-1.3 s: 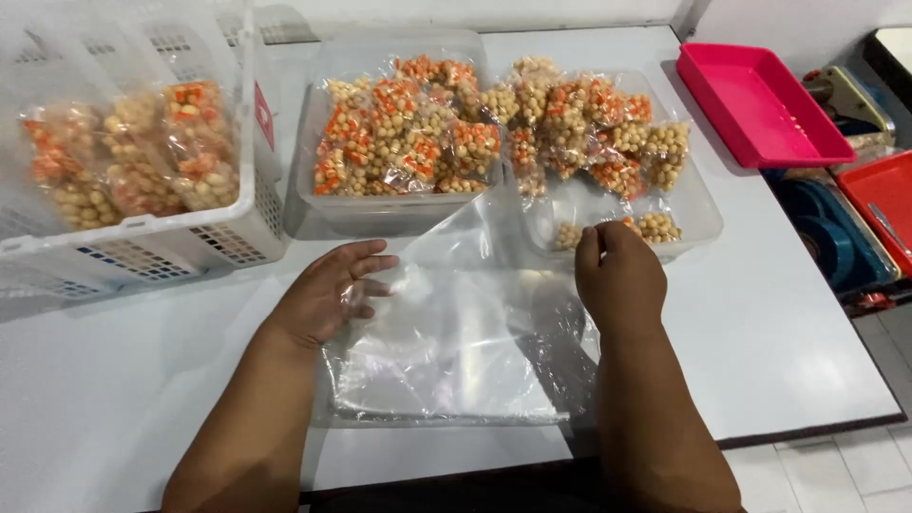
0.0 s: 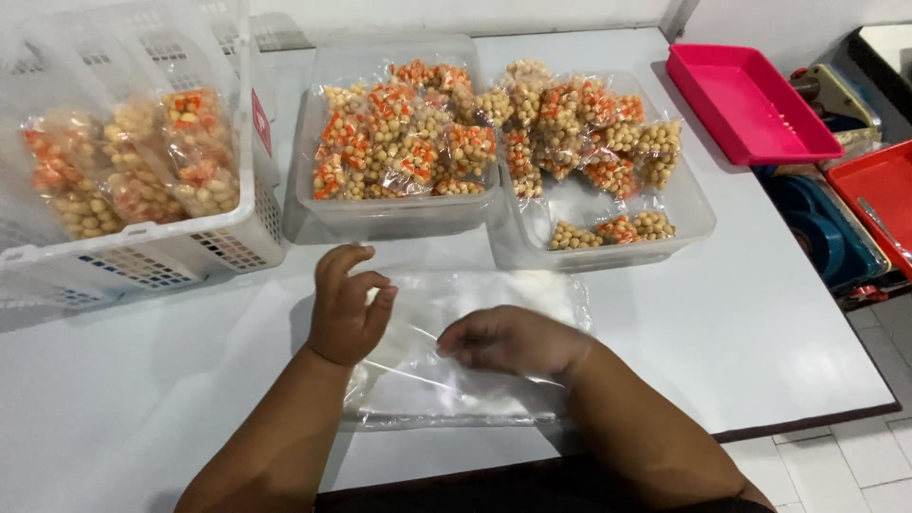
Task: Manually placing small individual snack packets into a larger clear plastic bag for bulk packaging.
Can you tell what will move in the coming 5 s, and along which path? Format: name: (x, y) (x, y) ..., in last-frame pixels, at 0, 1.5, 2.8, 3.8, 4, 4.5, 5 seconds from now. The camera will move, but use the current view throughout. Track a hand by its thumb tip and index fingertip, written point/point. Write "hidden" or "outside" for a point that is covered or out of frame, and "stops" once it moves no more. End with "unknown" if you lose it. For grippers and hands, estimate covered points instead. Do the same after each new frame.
large clear plastic bag: (470, 335) (475, 320) (494, 343) (493, 336) (500, 338) (493, 318) (482, 252)
left hand: (392, 287)/(382, 285) (429, 321)/(355, 245) (450, 384)/(434, 286) (432, 333)/(430, 271) (432, 348)/(429, 271) (424, 341)/(428, 271) (407, 297)/(359, 239)
right hand: (462, 360)/(441, 347) (491, 299)/(445, 272) (467, 323)/(437, 284) (510, 345)/(440, 317) (508, 330)/(447, 336) (508, 293)/(440, 303) (663, 200)/(656, 201)

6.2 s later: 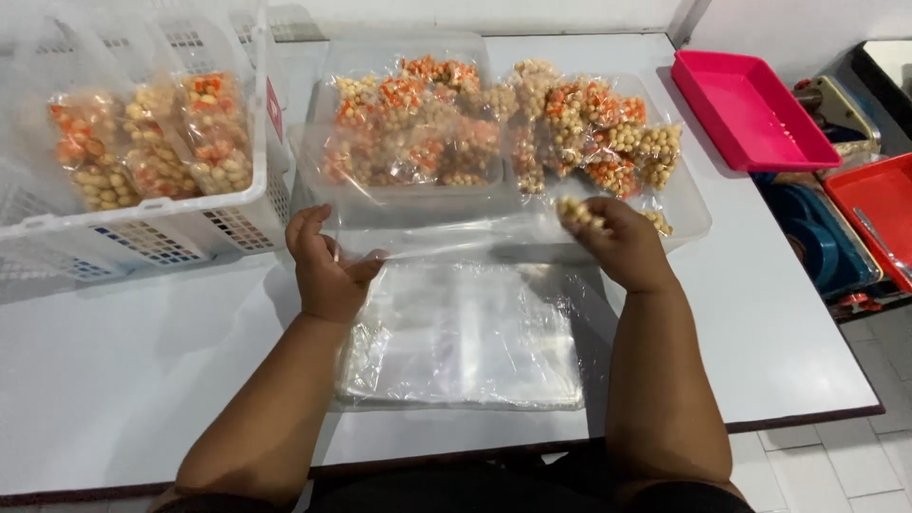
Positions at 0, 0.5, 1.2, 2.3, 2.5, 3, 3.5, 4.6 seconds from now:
large clear plastic bag: (442, 207) (441, 200) (419, 191) (506, 303) (512, 314) (503, 335) (502, 352) (502, 337)
small snack packet: (579, 215) (617, 192) (616, 209) (481, 307) (456, 326) (408, 306) (376, 304) (376, 306)
left hand: (387, 251)/(328, 212) (389, 251)/(332, 213) (371, 249)/(311, 214) (422, 338)/(408, 264) (424, 316)/(422, 269) (392, 266)/(380, 242) (408, 274)/(439, 287) (414, 287)/(432, 283)
right hand: (569, 228)/(581, 208) (623, 204)/(619, 199) (616, 209)/(623, 192) (494, 320)/(481, 296) (474, 339)/(453, 315) (435, 296)/(451, 286) (408, 291)/(421, 289) (418, 328)/(413, 289)

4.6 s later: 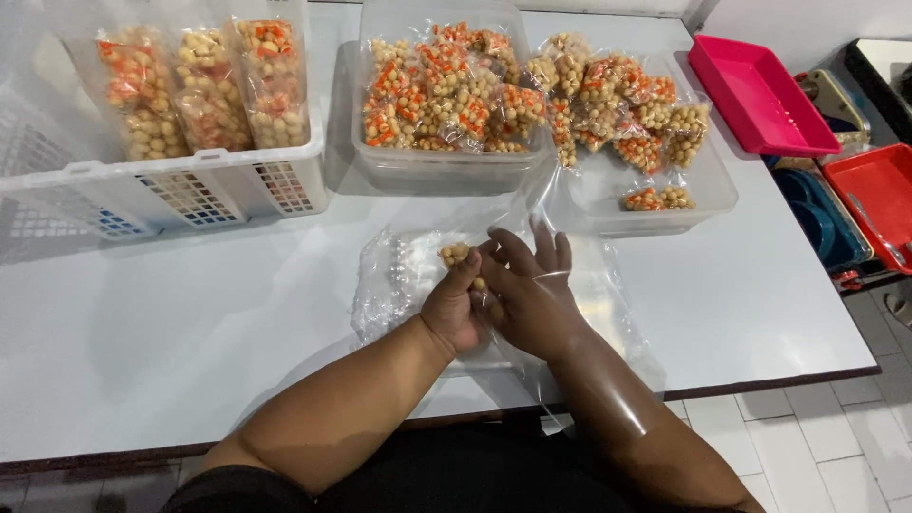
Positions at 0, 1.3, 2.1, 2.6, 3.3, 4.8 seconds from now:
large clear plastic bag: (563, 299) (524, 259) (511, 247) (512, 264) (522, 265) (544, 276)
small snack packet: (462, 262) (415, 234) (408, 226) (410, 228) (416, 231) (448, 248)
small snack packet: (641, 200) (637, 200) (687, 256) (629, 362) (631, 374) (572, 309)
left hand: (478, 250)/(490, 248) (392, 217)/(426, 207) (388, 208)/(417, 202) (392, 211)/(419, 203) (395, 214)/(425, 207) (436, 225)/(462, 224)
right hand: (478, 290)/(472, 253) (629, 201)/(660, 198) (715, 241)/(709, 218) (636, 372)/(617, 338) (631, 354)/(597, 327) (578, 325)/(588, 302)

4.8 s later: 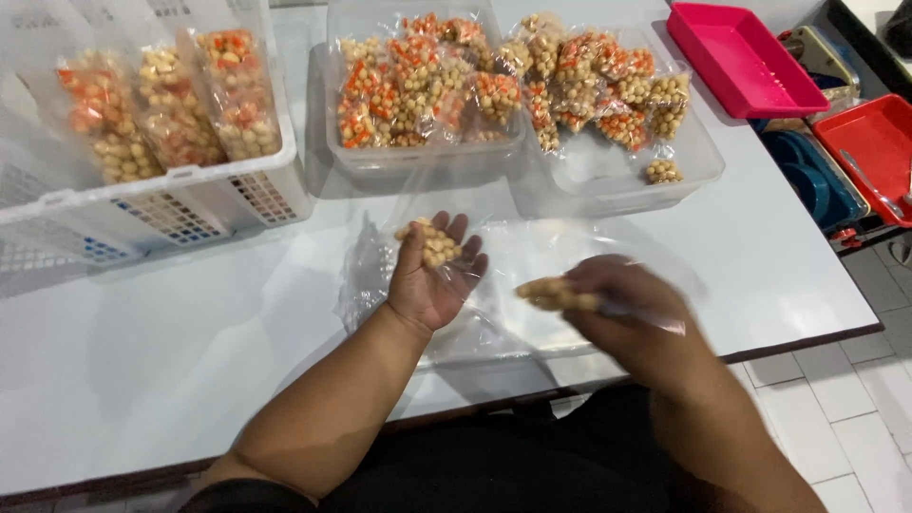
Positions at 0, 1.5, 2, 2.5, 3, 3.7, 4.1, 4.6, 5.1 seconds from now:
large clear plastic bag: (527, 264) (537, 256) (510, 209) (499, 215) (502, 225) (528, 260) (544, 269) stops
small snack packet: (432, 244) (425, 248) (379, 221) (386, 228) (397, 229) (413, 239) (436, 249) stops
small snack packet: (557, 295) (440, 246) (392, 218) (396, 219) (405, 221) (424, 231) (450, 243) (450, 242) (451, 253)
small snack packet: (663, 171) (663, 171) (663, 171) (656, 176) (682, 139) (574, 291) (475, 239) (461, 246) (455, 235)
left hand: (416, 222)/(444, 218) (448, 240)/(467, 234) (375, 210)/(396, 200) (380, 216)/(402, 206) (390, 216)/(412, 207) (416, 226)/(440, 221) (457, 240)/(474, 240) (458, 245)/(485, 234) (450, 248)/(478, 235)
right hand: (563, 310)/(571, 286) (472, 287)/(454, 242) (663, 183)/(657, 188) (654, 189)/(667, 162) (662, 142)/(696, 140) (579, 292)/(575, 254) (493, 267)/(487, 221) (477, 268)/(473, 220) (491, 279)/(477, 225)

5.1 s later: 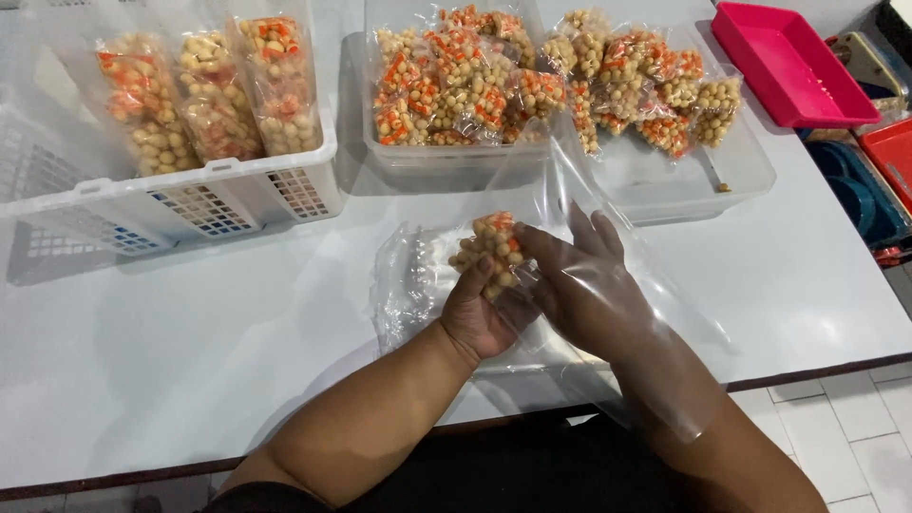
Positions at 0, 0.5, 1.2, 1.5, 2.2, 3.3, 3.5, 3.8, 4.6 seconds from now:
large clear plastic bag: (591, 285) (533, 226) (554, 241) (562, 239) (556, 239) (607, 288) (613, 295) (615, 286) (640, 325)
small snack packet: (492, 261) (428, 226) (437, 231) (444, 231) (439, 227) hidden hidden hidden hidden
small snack packet: (497, 242) (416, 196) (429, 198) (435, 198) (428, 195) (496, 239) hidden hidden hidden
small snack packet: hidden hidden hidden hidden (656, 138) (585, 252) (511, 254) (518, 261) (538, 326)
left hand: (493, 257)/(520, 243) (395, 219)/(440, 201) (408, 224)/(446, 212) (414, 226)/(450, 209) (404, 216)/(445, 208) (483, 250)/(507, 238) (502, 262)/(528, 245) (483, 269)/(535, 251) (537, 309)/(549, 258)
right hand: (532, 289)/(521, 233) (764, 305)/(710, 294) (582, 166)/(583, 158) (592, 168)/(583, 161) (675, 144)/(668, 127) (569, 276)/(586, 226) (542, 259)/(535, 214) (572, 265)/(556, 221) (568, 308)/(542, 286)

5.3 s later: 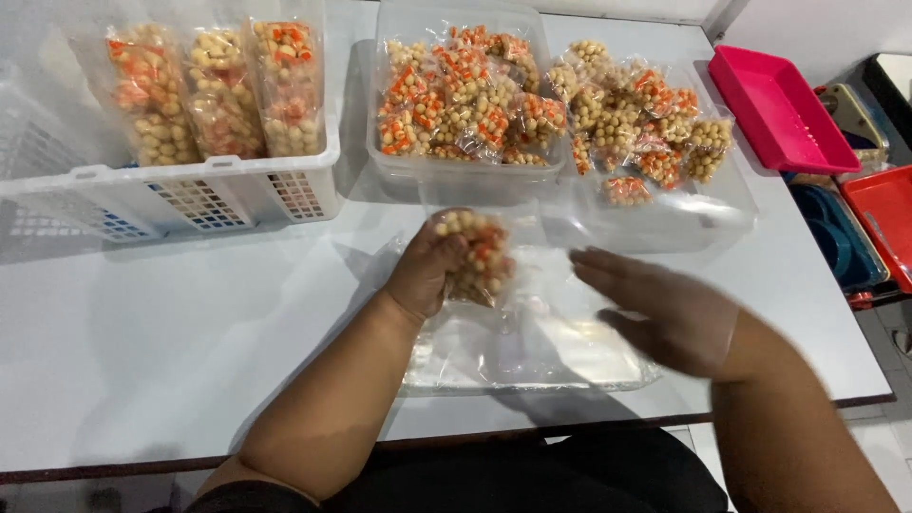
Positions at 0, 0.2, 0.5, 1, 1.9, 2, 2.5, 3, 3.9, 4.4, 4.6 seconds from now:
large clear plastic bag: (584, 264) (575, 198) (570, 184) (579, 189) (591, 301) (588, 302) (581, 289) (590, 274) (608, 327) (603, 342) (604, 350)
small snack packet: (482, 271) (468, 257) (465, 256) (469, 256) (486, 285) (486, 285) (486, 282) (487, 280) (506, 323) (503, 323) (507, 330)
small snack packet: (626, 190) (626, 190) (618, 191) (655, 223) (785, 337) (808, 335) (772, 331) (797, 338) (577, 287) (534, 291) (528, 290)
left hand: (467, 238)/(491, 228) (432, 222)/(468, 208) (426, 218)/(460, 206) (429, 225)/(461, 210) (439, 236)/(475, 236) (439, 237)/(477, 237) (437, 237)/(469, 232) (438, 237)/(471, 228) (481, 257)/(516, 259) (489, 280)/(525, 254) (504, 300)/(533, 260)
right hand: (605, 321)/(575, 264) (773, 182)/(755, 186) (614, 216)/(613, 178) (628, 198)/(635, 184) (806, 345)/(805, 301) (848, 342)/(834, 297) (800, 335)/(804, 310) (848, 334)/(810, 302) (605, 331)/(613, 284) (573, 338)/(558, 297) (556, 334)/(551, 317)

